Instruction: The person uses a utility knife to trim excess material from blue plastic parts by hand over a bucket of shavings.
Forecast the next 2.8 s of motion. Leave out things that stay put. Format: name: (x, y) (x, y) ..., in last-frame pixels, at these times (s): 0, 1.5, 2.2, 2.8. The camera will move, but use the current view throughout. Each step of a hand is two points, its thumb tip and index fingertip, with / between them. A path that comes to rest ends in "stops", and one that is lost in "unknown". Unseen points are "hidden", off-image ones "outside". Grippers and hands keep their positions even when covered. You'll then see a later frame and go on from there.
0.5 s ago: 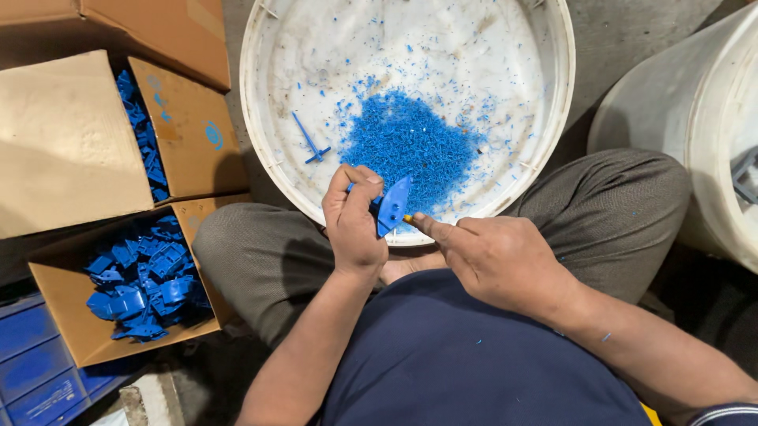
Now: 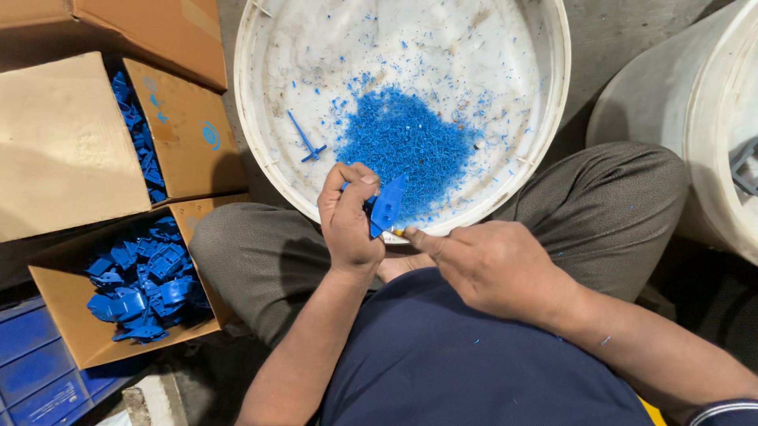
yellow utility knife: (406, 234) (416, 231) (407, 223) (410, 212)
right hand: (441, 256)/(410, 227) (436, 247)/(413, 218) (442, 244)/(415, 215) (445, 242)/(422, 215)

